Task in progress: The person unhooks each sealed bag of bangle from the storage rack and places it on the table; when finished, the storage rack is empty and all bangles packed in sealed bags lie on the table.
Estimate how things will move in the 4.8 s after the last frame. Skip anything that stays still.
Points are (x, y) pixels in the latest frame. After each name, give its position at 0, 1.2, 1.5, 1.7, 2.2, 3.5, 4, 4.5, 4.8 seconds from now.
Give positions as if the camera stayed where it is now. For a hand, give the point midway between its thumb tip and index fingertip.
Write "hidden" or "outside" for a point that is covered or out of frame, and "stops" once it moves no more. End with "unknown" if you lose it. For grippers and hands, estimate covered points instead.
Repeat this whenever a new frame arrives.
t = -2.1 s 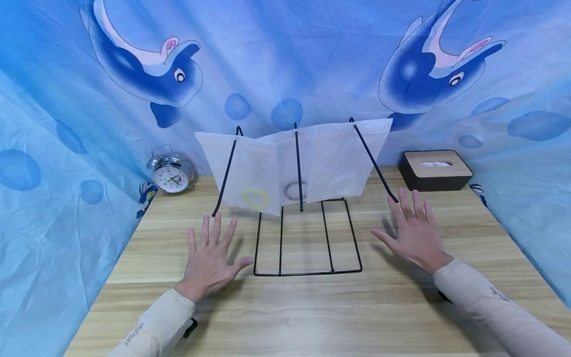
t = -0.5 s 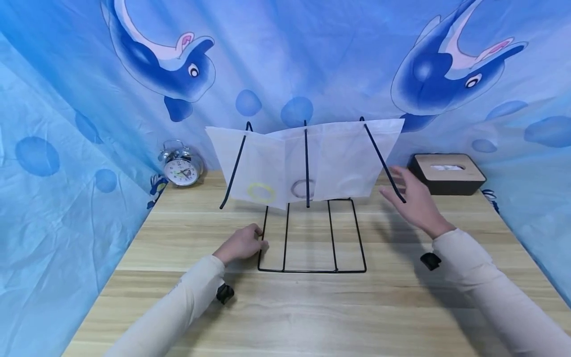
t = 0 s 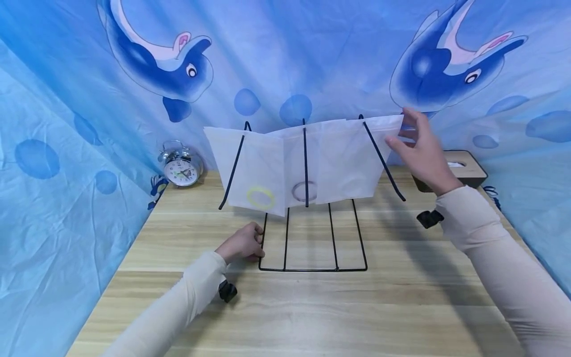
sealed bag with white bangle: (359, 157) (357, 160) (360, 161) (360, 165) (366, 178) (379, 208) (385, 219) (395, 235) (397, 234)
right hand: (394, 121) (398, 132) (400, 134) (402, 136) (410, 145) (433, 170) (440, 176) (450, 187) (457, 189)

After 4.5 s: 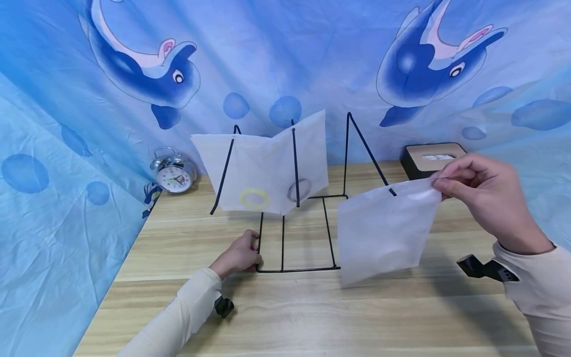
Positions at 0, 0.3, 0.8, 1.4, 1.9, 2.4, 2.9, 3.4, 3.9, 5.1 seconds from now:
sealed bag with white bangle: (386, 231) (388, 230) (403, 241) (413, 246) (408, 229) (397, 222) (396, 222) (395, 226) (395, 229) (392, 232)
right hand: (437, 182) (444, 184) (460, 188) (445, 201) (437, 180) (413, 176) (409, 181) (404, 187) (405, 184) (367, 167)

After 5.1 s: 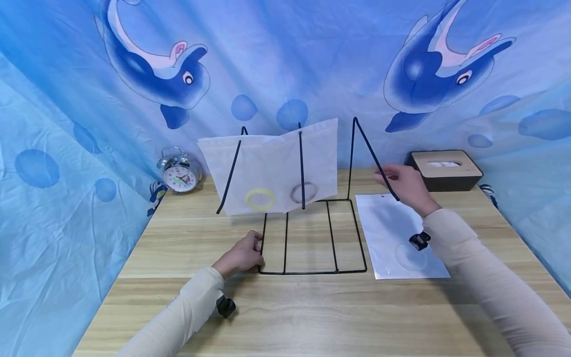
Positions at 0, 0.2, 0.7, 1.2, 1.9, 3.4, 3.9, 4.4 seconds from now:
sealed bag with dark brown bangle: (305, 166) (305, 166) (305, 166) (305, 166) (304, 168) (306, 193) (308, 207) (309, 216)
right hand: (373, 172) (359, 170) (343, 158) (335, 139) (328, 130) (336, 157) (336, 167) (336, 173)

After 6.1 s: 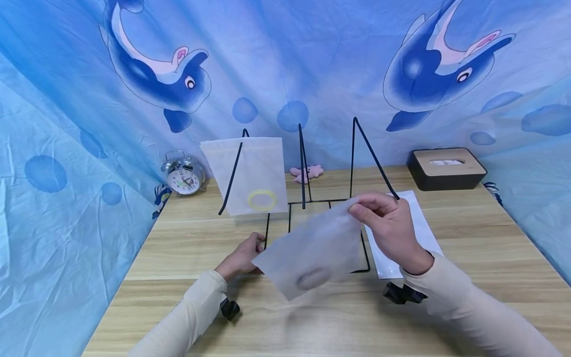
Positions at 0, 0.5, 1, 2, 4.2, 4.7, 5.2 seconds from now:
sealed bag with dark brown bangle: (314, 249) (336, 254) (365, 258) (467, 266) hidden hidden (472, 232)
right hand: (345, 206) (369, 215) (405, 219) (518, 223) unknown

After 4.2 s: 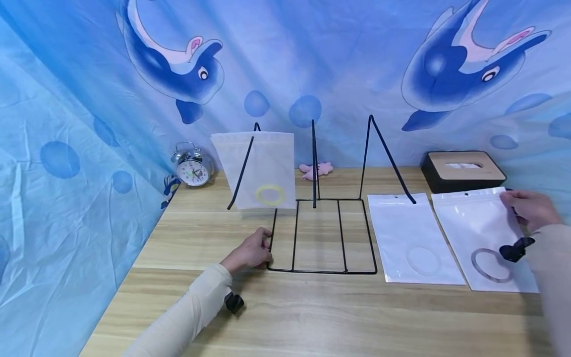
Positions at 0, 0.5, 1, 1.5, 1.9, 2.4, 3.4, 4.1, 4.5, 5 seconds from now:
left hand: (266, 249) (266, 249) (266, 250) (266, 249) (266, 250) (267, 250) (235, 223) (196, 135) (211, 139) (216, 150)

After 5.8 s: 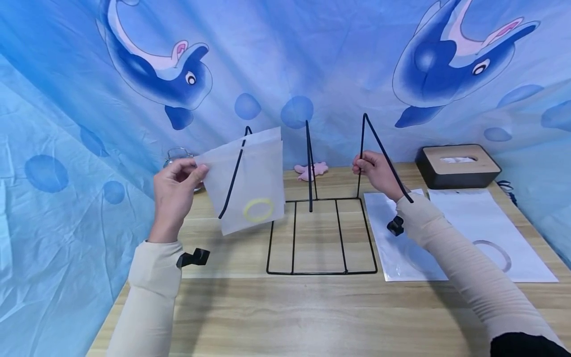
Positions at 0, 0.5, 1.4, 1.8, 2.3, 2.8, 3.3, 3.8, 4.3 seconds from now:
sealed bag with yellow bangle: (244, 188) (243, 195) (235, 221) (228, 237) (220, 263) (219, 270) (217, 280) (223, 264) (232, 250)
left hand: (198, 165) (196, 175) (182, 196) (172, 209) (162, 228) (175, 231) (180, 236) (192, 224) (205, 214)

